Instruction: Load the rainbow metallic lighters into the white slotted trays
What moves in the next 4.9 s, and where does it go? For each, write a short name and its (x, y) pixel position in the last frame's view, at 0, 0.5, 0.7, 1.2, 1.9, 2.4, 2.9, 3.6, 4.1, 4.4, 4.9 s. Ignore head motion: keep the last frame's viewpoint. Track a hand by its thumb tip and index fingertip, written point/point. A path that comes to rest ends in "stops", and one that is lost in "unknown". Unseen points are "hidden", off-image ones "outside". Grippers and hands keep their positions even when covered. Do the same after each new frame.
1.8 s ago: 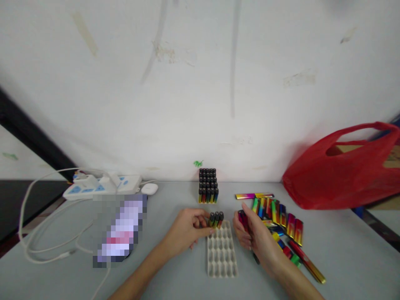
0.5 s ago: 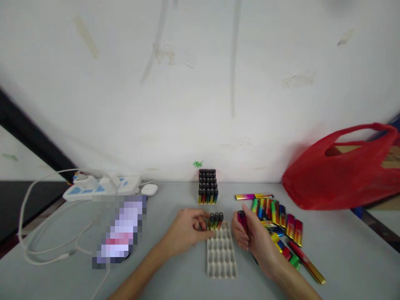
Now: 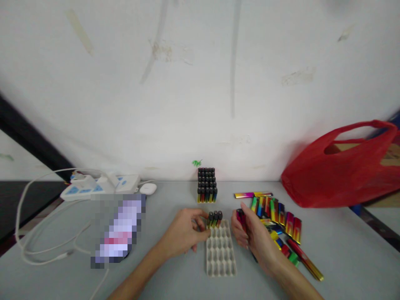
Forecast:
red and gold metallic lighter: (241, 219) (242, 220) (242, 220) (242, 219) (242, 221) (240, 218) (231, 215) (225, 216) stops
magenta and gold metallic lighter: (244, 195) (244, 195) (244, 195) (244, 195) (244, 195) (244, 195) (244, 195) (244, 195) (244, 195) (241, 196) (232, 213)
right hand: (238, 204)/(240, 231) (238, 203)/(240, 230) (236, 205)/(242, 231) (237, 206)/(243, 230) (235, 209)/(243, 232) (238, 203)/(234, 225) (230, 210)/(226, 207) (225, 217)/(221, 211) (235, 210)/(229, 204) (243, 210)/(239, 194) (243, 213)/(227, 208)

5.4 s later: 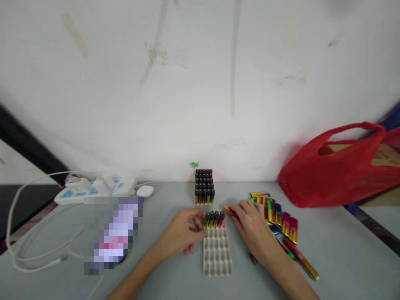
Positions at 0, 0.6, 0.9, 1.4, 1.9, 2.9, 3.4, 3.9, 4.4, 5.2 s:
magenta and gold metallic lighter: (231, 212) (239, 206) (247, 209) (249, 206) (252, 205) (247, 212) (254, 209) (252, 210) (240, 218) (239, 221)
right hand: (235, 213)/(228, 210) (238, 200)/(235, 196) (244, 196)/(232, 201) (251, 195)/(237, 208) (253, 192)/(247, 211) (246, 198)/(246, 225) (255, 194)/(255, 220) (253, 196)/(252, 223) (237, 203)/(237, 229) (233, 209)/(239, 232)

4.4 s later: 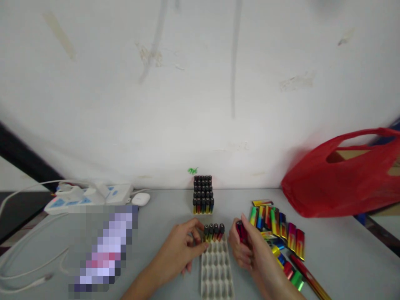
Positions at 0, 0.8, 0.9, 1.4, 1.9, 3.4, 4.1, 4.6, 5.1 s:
magenta and gold metallic lighter: (242, 232) (241, 235) (241, 235) (242, 236) (241, 234) (226, 232) stops
green and gold metallic lighter: (247, 247) (247, 247) (247, 247) (247, 247) (247, 247) (247, 247) (250, 240) (240, 230) (243, 212)
right hand: (239, 216)/(238, 245) (235, 222)/(241, 248) (235, 221)/(241, 248) (235, 223)/(243, 249) (237, 218)/(236, 245) (239, 219)/(231, 218) (239, 242)/(244, 243) (239, 220)/(243, 228) (249, 208)/(250, 211)

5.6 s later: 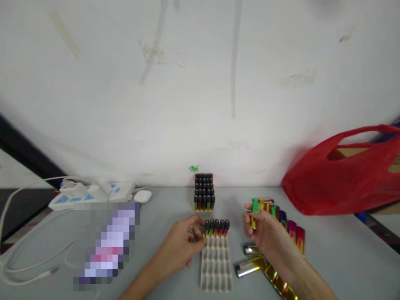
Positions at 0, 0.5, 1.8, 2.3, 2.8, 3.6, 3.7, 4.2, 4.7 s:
right hand: (250, 212)/(246, 207) (249, 209)/(245, 216) (250, 209)/(246, 215) (250, 209)/(246, 215) (252, 208)/(247, 214) (246, 211)/(243, 218) (246, 211)/(243, 218) (246, 211)/(243, 218) (250, 206)/(250, 231)

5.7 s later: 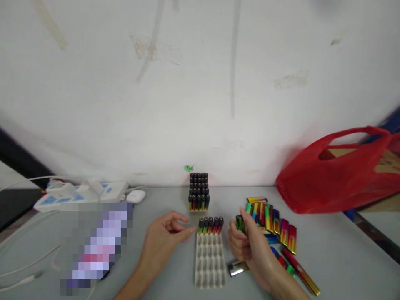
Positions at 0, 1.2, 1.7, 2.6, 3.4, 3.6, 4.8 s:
green and gold metallic lighter: (240, 223) (236, 227) (220, 238) (202, 238) stops
right hand: (239, 208)/(243, 239) (234, 212)/(234, 240) (218, 244)/(215, 238) (212, 254)/(197, 253) (208, 248)/(201, 239) (207, 250)/(200, 243) (209, 249)/(198, 237)

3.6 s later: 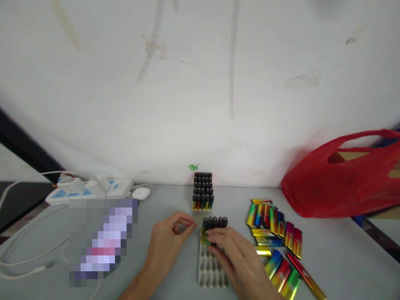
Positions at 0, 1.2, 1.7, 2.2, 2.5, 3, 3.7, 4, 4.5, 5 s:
silver and gold metallic lighter: hidden hidden hidden hidden hidden hidden (241, 268) (239, 270) (246, 211) (248, 224)
left hand: (195, 222)/(193, 223) (198, 223)/(192, 218) (196, 221)/(193, 220) (187, 229)/(182, 194) (187, 231)/(178, 192) (190, 234)/(180, 192) (187, 242)/(191, 197) (186, 240)/(191, 200) (185, 234)/(191, 225) (184, 240)/(196, 215)
right hand: (211, 249)/(205, 241) (213, 248)/(202, 236) (211, 250)/(202, 236) (212, 245)/(200, 233) (211, 243)/(203, 231) (211, 243)/(202, 231) (243, 274)/(242, 271) (239, 279)/(238, 268) (244, 203)/(240, 208) (248, 209)/(239, 225)

